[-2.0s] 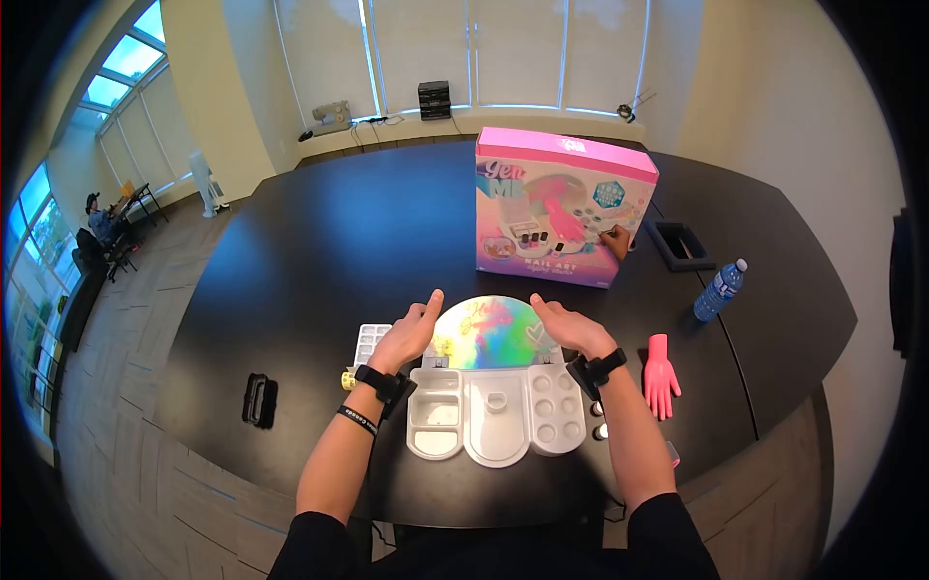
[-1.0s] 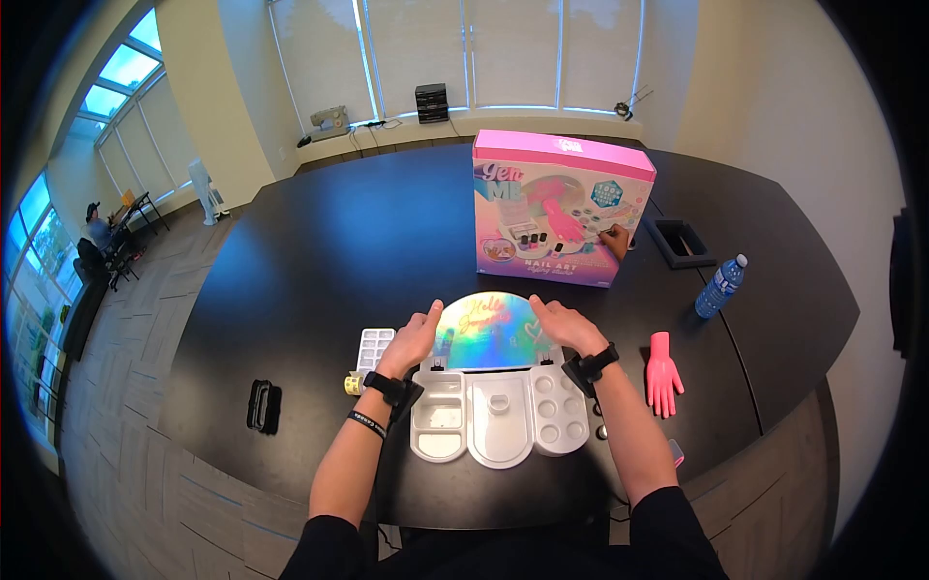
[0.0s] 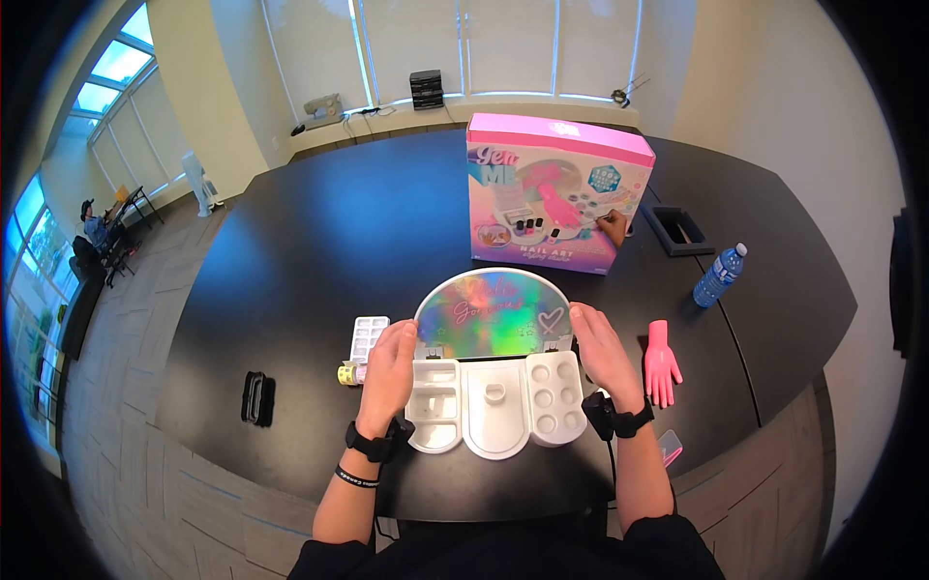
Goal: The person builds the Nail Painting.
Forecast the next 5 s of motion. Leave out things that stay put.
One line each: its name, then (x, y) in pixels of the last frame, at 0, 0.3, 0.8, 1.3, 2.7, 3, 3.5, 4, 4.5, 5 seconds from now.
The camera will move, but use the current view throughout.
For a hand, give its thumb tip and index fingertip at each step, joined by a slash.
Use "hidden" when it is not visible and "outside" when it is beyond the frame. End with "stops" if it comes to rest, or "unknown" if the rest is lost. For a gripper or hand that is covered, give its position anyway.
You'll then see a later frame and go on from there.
holographic lid of the white nail station: (492, 313) (493, 320) (493, 329) (493, 334) stops
left hand: (406, 324)/(414, 318) (408, 331)/(413, 324) (412, 339)/(414, 332) (412, 345)/(412, 336) (415, 349)/(411, 347) (416, 350)/(411, 348) (419, 352)/(412, 345) (412, 351)/(410, 344) (396, 372)/(388, 350) (386, 382)/(379, 356)
right hand: (573, 306)/(569, 303) (574, 314)/(569, 311) (573, 324)/(571, 324) (572, 331)/(571, 329) (571, 336)/(570, 334) (573, 334)/(571, 336) (573, 336)/(573, 337) (572, 340)/(571, 336) (641, 343)/(647, 330) (644, 385)/(669, 348)

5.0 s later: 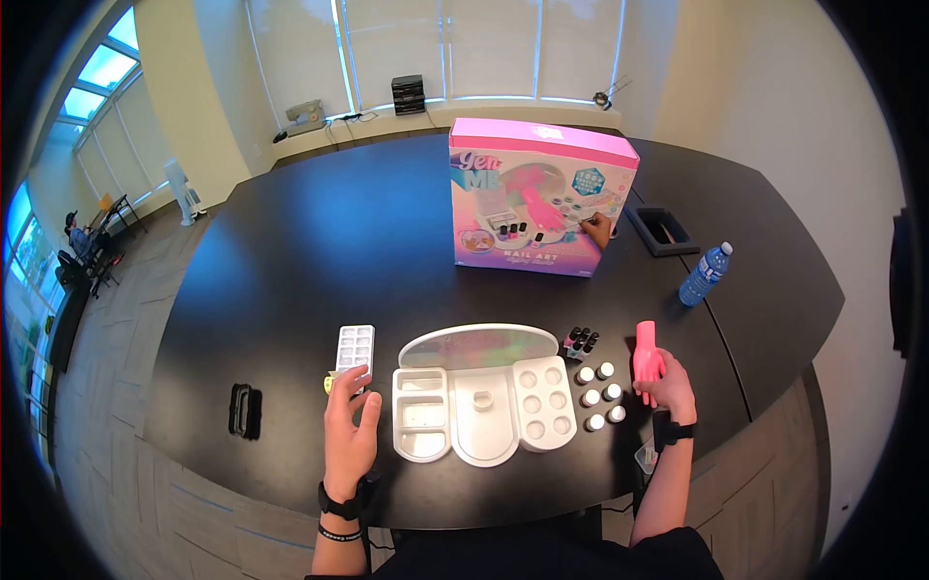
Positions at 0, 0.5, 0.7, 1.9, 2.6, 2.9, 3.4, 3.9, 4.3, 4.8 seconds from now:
pink practice hand: (647, 361) (648, 362) (656, 356) (511, 392) (494, 403) stops
left hand: (373, 392)/(365, 365) (381, 400)/(372, 372) (387, 401)/(376, 372) (501, 467)/(493, 393) (484, 457)/(472, 398) (478, 457)/(471, 398) (475, 454)/(472, 397) (472, 452)/(472, 395) (469, 455)/(471, 396) (468, 459)/(472, 399)
right hand: (633, 386)/(656, 349) (635, 394)/(658, 350) (641, 389)/(667, 345) (491, 442)/(521, 369) (481, 451)/(500, 390) (489, 440)/(498, 393) stops

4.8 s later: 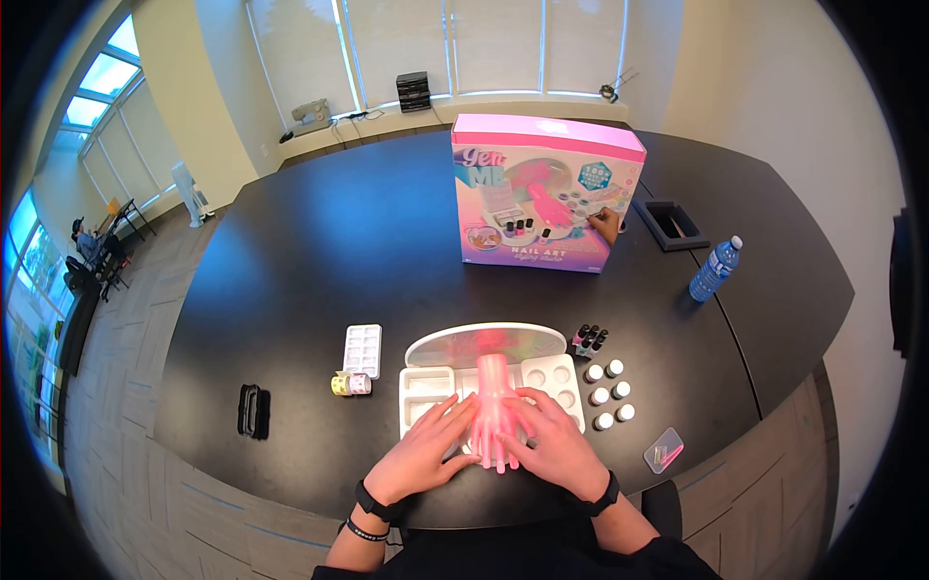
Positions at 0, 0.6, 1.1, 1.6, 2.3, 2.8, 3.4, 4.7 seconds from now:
left hand: (475, 459)/(479, 399) (482, 453)/(477, 395) (475, 452)/(475, 394) (477, 450)/(474, 394) (471, 450)/(473, 394) (481, 441)/(479, 387) (484, 437)/(479, 383) (380, 362)/(352, 326)
right hand: (499, 434)/(505, 400) (496, 433)/(505, 396) (497, 433)/(502, 396) (496, 434)/(500, 399) (496, 434)/(501, 394) (495, 437)/(502, 395) (494, 439)/(502, 394) (629, 391)/(639, 369)

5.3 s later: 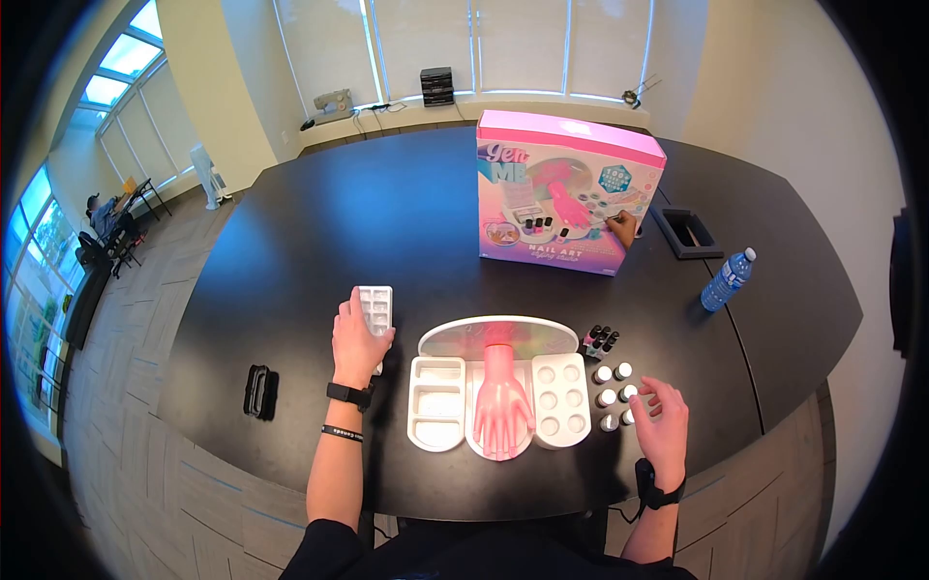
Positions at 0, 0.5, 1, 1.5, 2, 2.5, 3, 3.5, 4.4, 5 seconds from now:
clear compartment case of fake nails: (374, 312) (398, 336) (428, 353) (435, 354) stops
yellow patterned nail foil roll: (351, 369) (351, 369) (351, 369) (351, 369) (351, 369) (351, 369) (351, 369) (351, 369) (347, 370) (420, 400)
left hand: (388, 331)/(355, 285) (425, 353)/(370, 298) (451, 363)/(405, 323) (454, 366)/(414, 323) (420, 359)/(416, 336) (405, 345)/(413, 336) (406, 349)/(416, 336) (360, 355)/(360, 319) (349, 378)/(349, 357) (425, 410)/(423, 388)
right hand: (632, 397)/(642, 378) (628, 400)/(636, 379) (620, 405)/(628, 386) (611, 410)/(621, 389) stops

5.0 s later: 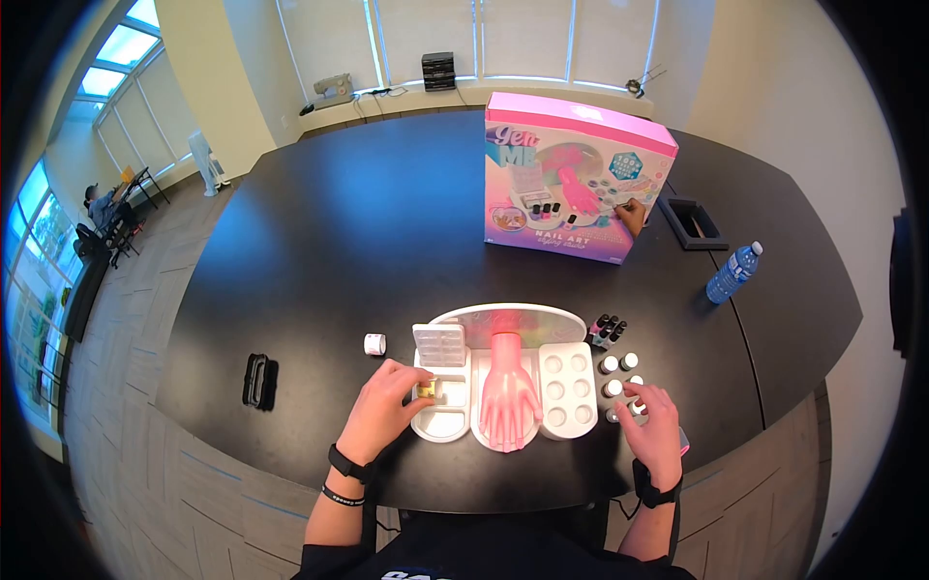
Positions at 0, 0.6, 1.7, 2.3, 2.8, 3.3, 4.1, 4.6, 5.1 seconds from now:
pale pink patterned nail foil roll: (374, 344) (374, 344) (374, 344) (376, 354) (375, 366) (375, 366) (440, 373) (449, 391) (451, 390)
left hand: (430, 400)/(428, 378) (432, 396)/(433, 380) (389, 369)/(386, 343) (370, 345)/(373, 338) (372, 372)/(373, 346) (373, 367)/(369, 356) (430, 379)/(424, 372) (440, 376)/(436, 372) (445, 383)/(441, 378)

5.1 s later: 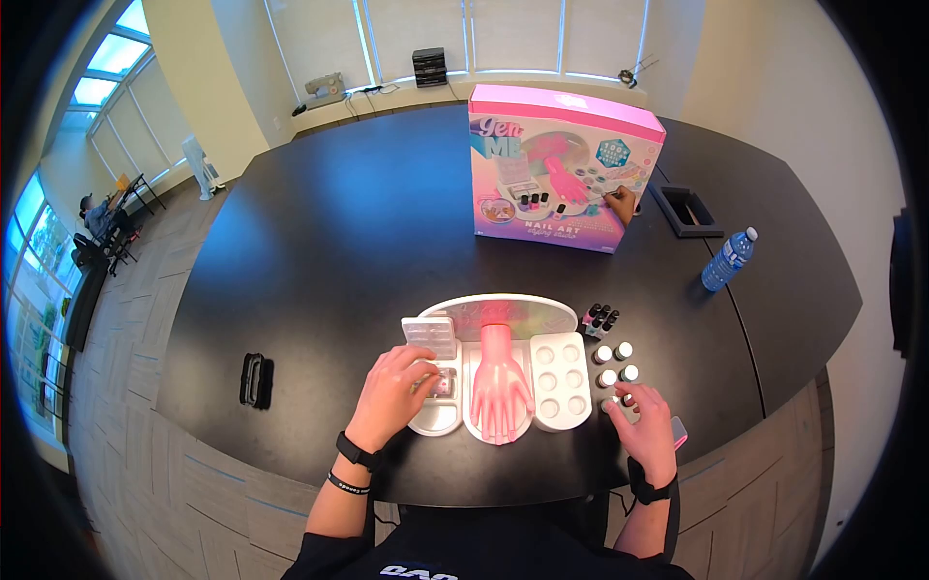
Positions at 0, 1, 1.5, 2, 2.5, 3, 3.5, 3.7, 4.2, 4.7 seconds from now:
pink nail polish bottle with black cap: (588, 318) (588, 318) (588, 318) (588, 318) (591, 317) (592, 308) (581, 332) (538, 365) (470, 406) (422, 408)
left hand: (435, 376)/(431, 371) (406, 389)/(403, 375) (393, 381)/(405, 371) (405, 383)/(414, 371) (404, 384)/(412, 374) (402, 385)/(408, 374) (426, 391)/(429, 375) (450, 400)/(450, 379) (468, 416)/(472, 385) (426, 413)/(420, 396)
right hand: (609, 405)/(616, 383) (617, 395)/(624, 376) (626, 372)/(635, 350) (620, 322)/(623, 311) (590, 309)/(602, 302) (593, 305)/(603, 301) (584, 332)/(596, 327) (539, 367)/(550, 359) (471, 411)/(478, 394) (503, 391)/(510, 377)

